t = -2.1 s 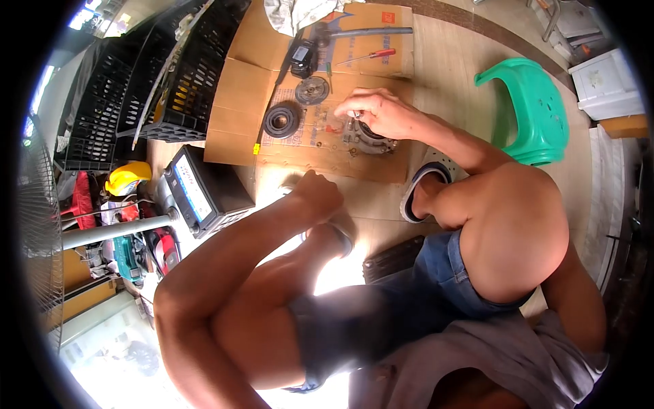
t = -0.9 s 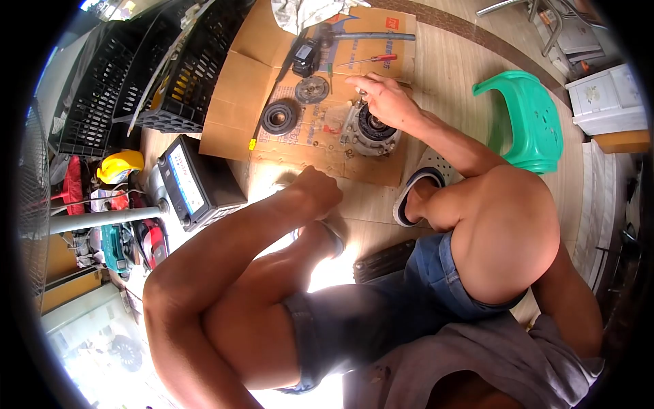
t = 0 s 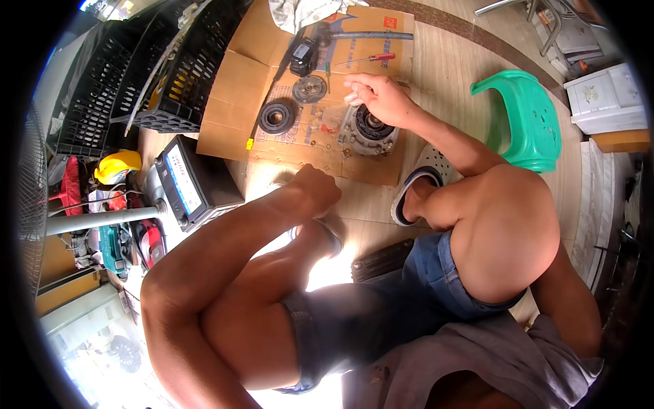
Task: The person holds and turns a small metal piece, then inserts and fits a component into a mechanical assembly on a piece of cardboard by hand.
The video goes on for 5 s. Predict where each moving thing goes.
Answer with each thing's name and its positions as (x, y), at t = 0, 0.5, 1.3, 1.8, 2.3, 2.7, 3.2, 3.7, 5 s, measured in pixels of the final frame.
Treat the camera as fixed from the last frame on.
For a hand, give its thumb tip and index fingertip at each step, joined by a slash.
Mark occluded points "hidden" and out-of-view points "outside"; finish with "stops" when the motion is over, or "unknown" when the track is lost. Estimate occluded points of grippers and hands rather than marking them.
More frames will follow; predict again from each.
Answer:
right hand: (353, 84)/(346, 81) (360, 70)/(353, 78) (355, 83)/(347, 83) (348, 83)/(343, 85) (365, 70)/(352, 75) (349, 87)/(348, 73) (353, 98)/(345, 94) (356, 78)/(348, 82) (355, 87)/(347, 84)

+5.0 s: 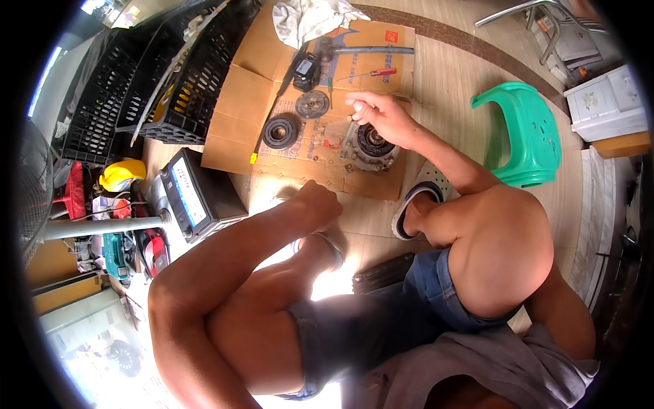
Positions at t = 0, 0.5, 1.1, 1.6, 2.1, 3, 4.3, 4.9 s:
small metal socket tool: (356, 113) (356, 116) (362, 115) (364, 104) (364, 108) (366, 96) (354, 104) (354, 109)
left hand: (322, 220)/(321, 217) (320, 220)/(320, 217) (322, 222)/(321, 218) (324, 219)/(322, 218) (322, 221)/(321, 219) (324, 220)/(322, 218) (299, 145)/(299, 137) (311, 208)/(312, 205)
right hand: (356, 106)/(349, 103) (353, 105)/(347, 103) (358, 117)/(353, 115) (369, 88)/(357, 93) (365, 105)/(355, 97) (359, 101)/(353, 97) (353, 108)/(351, 105) (377, 113)/(366, 115)

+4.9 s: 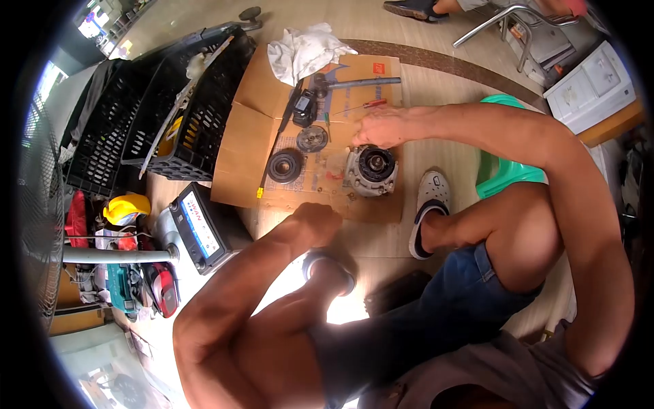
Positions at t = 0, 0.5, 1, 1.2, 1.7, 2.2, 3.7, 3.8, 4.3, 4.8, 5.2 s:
small metal socket tool: (356, 139) (364, 137) (356, 128) (354, 124) (352, 125) (351, 127) (353, 123) (354, 123) (346, 130) stops
left hand: (323, 233)/(323, 230) (322, 221)/(319, 217) (338, 212)/(331, 209) (337, 214)/(330, 211) (336, 212)/(329, 210) (335, 211)/(329, 208) (350, 158)/(347, 155) (353, 157)/(353, 153) (355, 156)/(351, 154) (360, 151)/(357, 148) (362, 150)/(355, 150)
right hand: (376, 141)/(367, 143) (374, 138)/(364, 132) (352, 126)/(346, 125) (351, 117)/(345, 120) (356, 132)/(345, 108) (354, 132)/(348, 131) (349, 118)/(343, 126) (350, 116)/(346, 130) (345, 130)/(351, 136) (350, 125)/(347, 127) (352, 130)/(355, 129)

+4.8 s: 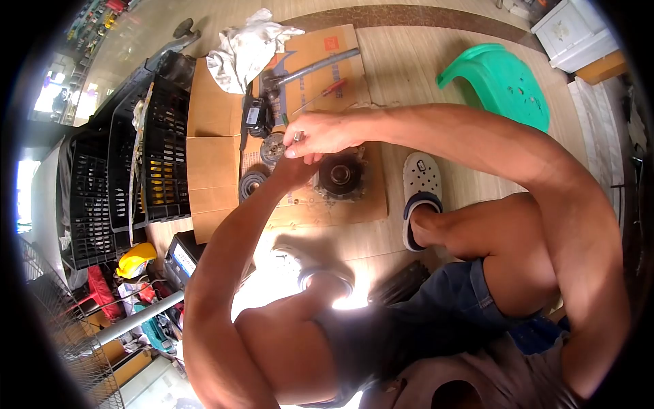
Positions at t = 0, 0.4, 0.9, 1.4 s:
small metal socket tool: (297, 140) (295, 146) (299, 151) (304, 157)
right hand: (288, 155)/(291, 149) (292, 159)/(299, 151) (297, 155)/(313, 158) (305, 172)/(294, 163)

